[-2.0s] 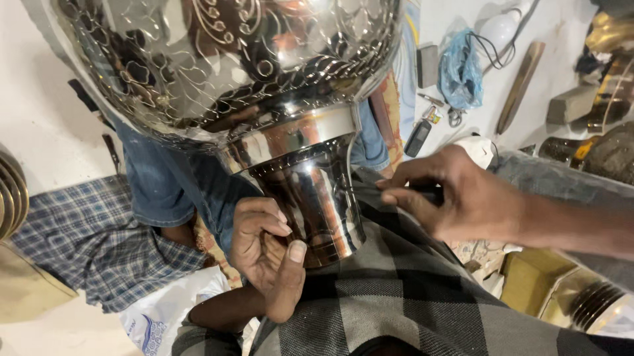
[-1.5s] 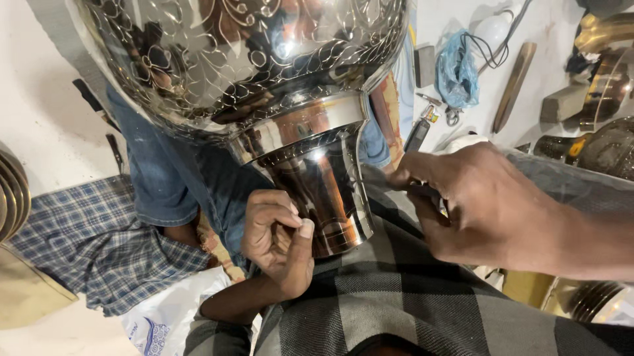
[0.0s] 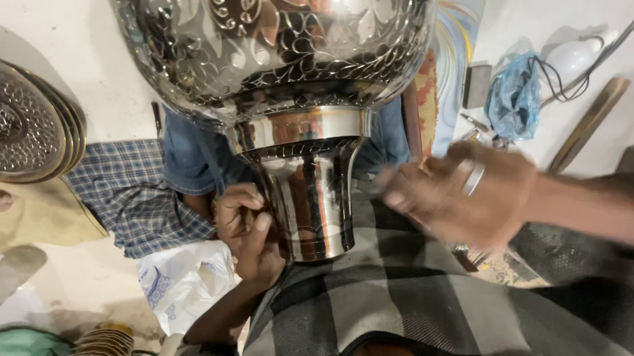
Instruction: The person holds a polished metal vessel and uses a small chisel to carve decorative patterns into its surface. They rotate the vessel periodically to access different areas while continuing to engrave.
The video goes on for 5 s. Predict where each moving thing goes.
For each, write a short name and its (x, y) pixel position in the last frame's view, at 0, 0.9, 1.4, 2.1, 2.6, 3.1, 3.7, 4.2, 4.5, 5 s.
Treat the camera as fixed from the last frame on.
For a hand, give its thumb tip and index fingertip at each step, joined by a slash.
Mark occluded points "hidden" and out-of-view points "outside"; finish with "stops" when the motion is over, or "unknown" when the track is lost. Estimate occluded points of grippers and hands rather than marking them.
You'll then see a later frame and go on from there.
engraved polished metal vase: (289, 79) (274, 63) (282, 57) (289, 72) (276, 76) (267, 79) (259, 83) (262, 81) (260, 77) (272, 73)
dark two-pronged metal engraving divider: (416, 183) (418, 174) (405, 195) (400, 199) (397, 213) (398, 210) (353, 195) (349, 196) (374, 182) (380, 196)
left hand: (265, 221)/(254, 208) (277, 269)/(279, 257) outside/(214, 311) (341, 209)/(254, 164) (336, 202)/(265, 155) (332, 202)/(257, 158) (292, 233)/(241, 189) (278, 242)/(255, 196) (278, 242)/(253, 196) (285, 233)/(262, 199)
right hand: (411, 183)/(405, 174) (416, 183)/(434, 162) (391, 198)/(419, 180) (385, 213)/(383, 169) (390, 225)/(380, 194) (403, 220)/(384, 194) (366, 213)/(354, 177) (440, 206)/(418, 179) (416, 188)/(375, 168) (355, 207)/(359, 190)

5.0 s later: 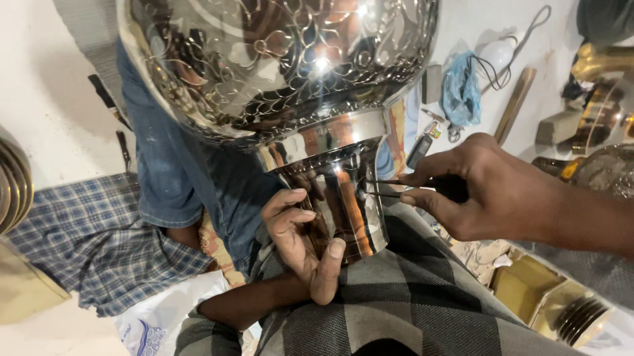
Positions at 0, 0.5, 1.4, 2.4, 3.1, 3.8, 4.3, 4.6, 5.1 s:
engraved polished metal vase: (302, 84) (301, 85) (300, 86) (312, 93) (317, 70) (314, 82) (342, 95) (343, 99) (329, 102)
dark two-pronged metal engraving divider: (426, 186) (420, 188) (388, 205) (416, 185) (431, 168) (428, 200) (416, 189) (445, 201) (448, 208)
left hand: (335, 241)/(307, 211) (336, 238)/(313, 215) (337, 238)/(317, 212) (337, 246)/(316, 220) (383, 294)/(367, 279) outside/(455, 302) (381, 231)/(357, 204) (396, 213)/(350, 173) (391, 213)/(356, 172)
right hand: (407, 200)/(399, 185) (433, 200)/(446, 199) (418, 248)/(421, 246) (424, 188)/(411, 184) (432, 170)/(430, 157) (419, 204)/(435, 189) (416, 199)/(414, 171) (440, 215)/(446, 194) (448, 231)/(430, 198)

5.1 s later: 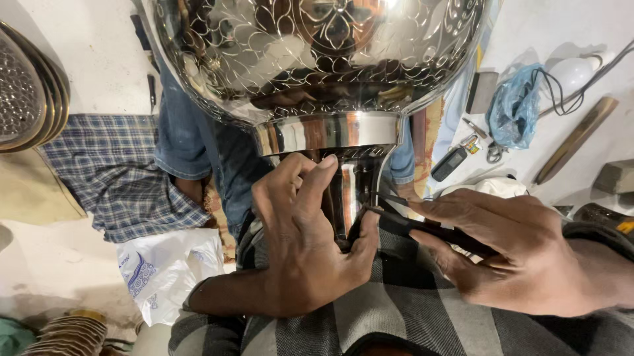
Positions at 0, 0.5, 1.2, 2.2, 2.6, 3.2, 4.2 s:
engraved polished metal vase: (323, 79) (320, 77) (315, 78) (307, 74) (303, 69) stops
dark two-pronged metal engraving divider: (436, 227) (438, 229) (410, 215) (385, 199) (426, 205) (409, 215) (374, 224)
left hand: (370, 216)/(328, 160) (367, 215)/(327, 157) (375, 228)/(331, 169) (314, 275)/(292, 235) (311, 268)/(296, 226) (312, 259)/(299, 226) (313, 252)/(309, 231)
right hand: (429, 252)/(419, 211) (429, 248)/(420, 210) (432, 237)/(423, 217) (422, 208)/(442, 193) (406, 222)/(408, 200) (410, 220)/(412, 215) (395, 273)/(372, 222)

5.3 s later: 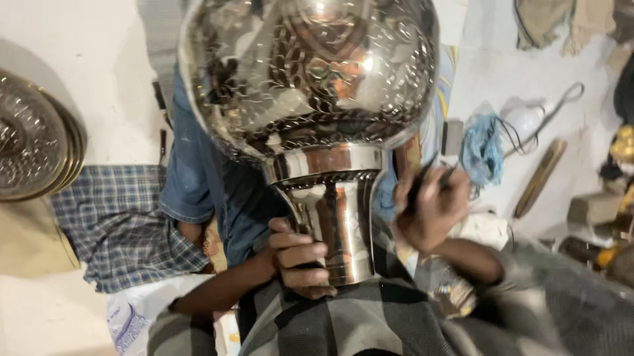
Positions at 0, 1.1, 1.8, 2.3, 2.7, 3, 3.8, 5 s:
engraved polished metal vase: (317, 109) (321, 94) (325, 114) (323, 105) (325, 108) (329, 114) (327, 116) (324, 117)
dark two-pronged metal engraving divider: (421, 186) (417, 212) (407, 197) (406, 201) (413, 216) (429, 233) (431, 236) (426, 238)
left hand: (332, 289)/(320, 275) (359, 327)/(375, 283) (345, 292)/(339, 284) (327, 295)/(336, 285) (346, 286)/(350, 268) (378, 251)/(365, 205) (373, 226)/(358, 174) (369, 228)/(358, 175)
right hand: (433, 175)/(429, 177) (404, 210)/(422, 195) (395, 203)/(414, 175) (391, 208)/(411, 176) (410, 217)/(427, 198) (426, 237)/(416, 212) (425, 255)/(419, 216) (425, 255)/(406, 226)

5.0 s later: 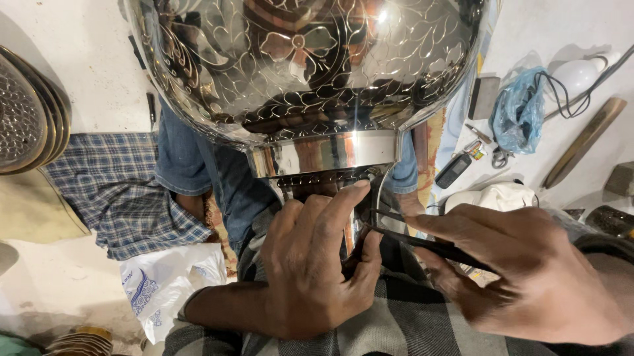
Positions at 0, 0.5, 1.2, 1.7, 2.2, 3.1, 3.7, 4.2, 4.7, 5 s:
engraved polished metal vase: (317, 97) (305, 101) (296, 95) (295, 88) (296, 87) (299, 88) (292, 88) (297, 91) (314, 92) (314, 90)
dark two-pronged metal engraving divider: (441, 245) (401, 229) (383, 225) (389, 236) (419, 223) (402, 237) (372, 236) (394, 241) (419, 220) (474, 171)
left hand: (372, 236)/(358, 180) (355, 284)/(300, 254) (355, 290)/(293, 261) (353, 289)/(298, 260) (354, 287)/(306, 259) (352, 292)/(304, 262) (354, 290)/(306, 262) (353, 279)/(306, 256) (348, 279)/(308, 251) (287, 263)/(248, 237)
right hand: (438, 264)/(418, 229) (428, 265)/(428, 222) (449, 262)/(445, 212) (451, 256)/(437, 233) (409, 241)/(411, 220) (439, 262)/(414, 248) (397, 300)/(382, 288) (419, 283)/(417, 254) (430, 201)/(411, 221) (455, 176)/(466, 173)

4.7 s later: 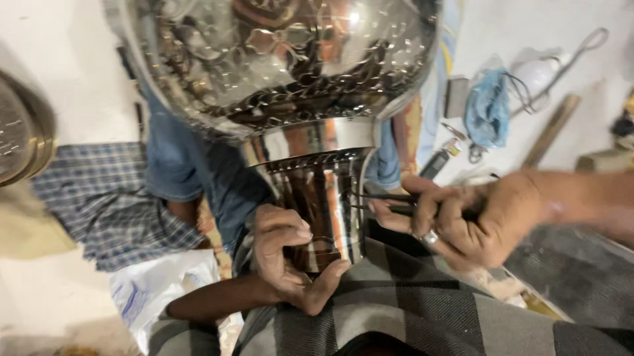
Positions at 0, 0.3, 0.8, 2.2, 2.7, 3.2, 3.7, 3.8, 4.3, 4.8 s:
engraved polished metal vase: (299, 87) (299, 85) (306, 91) (302, 102) (302, 96) (302, 92) (303, 90) (306, 88) (316, 98) (315, 90)
dark two-pronged metal engraving divider: (401, 203) (444, 152) (400, 193) (366, 262) (364, 264) (362, 263) (361, 261) (360, 261) (433, 252) (427, 230)
left hand: (339, 258)/(301, 232) (282, 246)/(244, 223) (302, 219)/(294, 215) (307, 251)/(315, 240) (299, 260)/(325, 249) (299, 263)/(323, 251) (300, 261)/(323, 249) (301, 264)/(323, 252) (348, 250)/(333, 208) (366, 219)/(351, 158)
right hand: (410, 186)/(394, 204) (429, 158)/(438, 154) (409, 196)/(402, 172) (353, 266)/(342, 282) (349, 264)/(341, 278) (348, 265)/(337, 276) (344, 260)/(338, 275) (346, 260)/(337, 273) (411, 262)/(417, 241) (417, 253)/(410, 211)

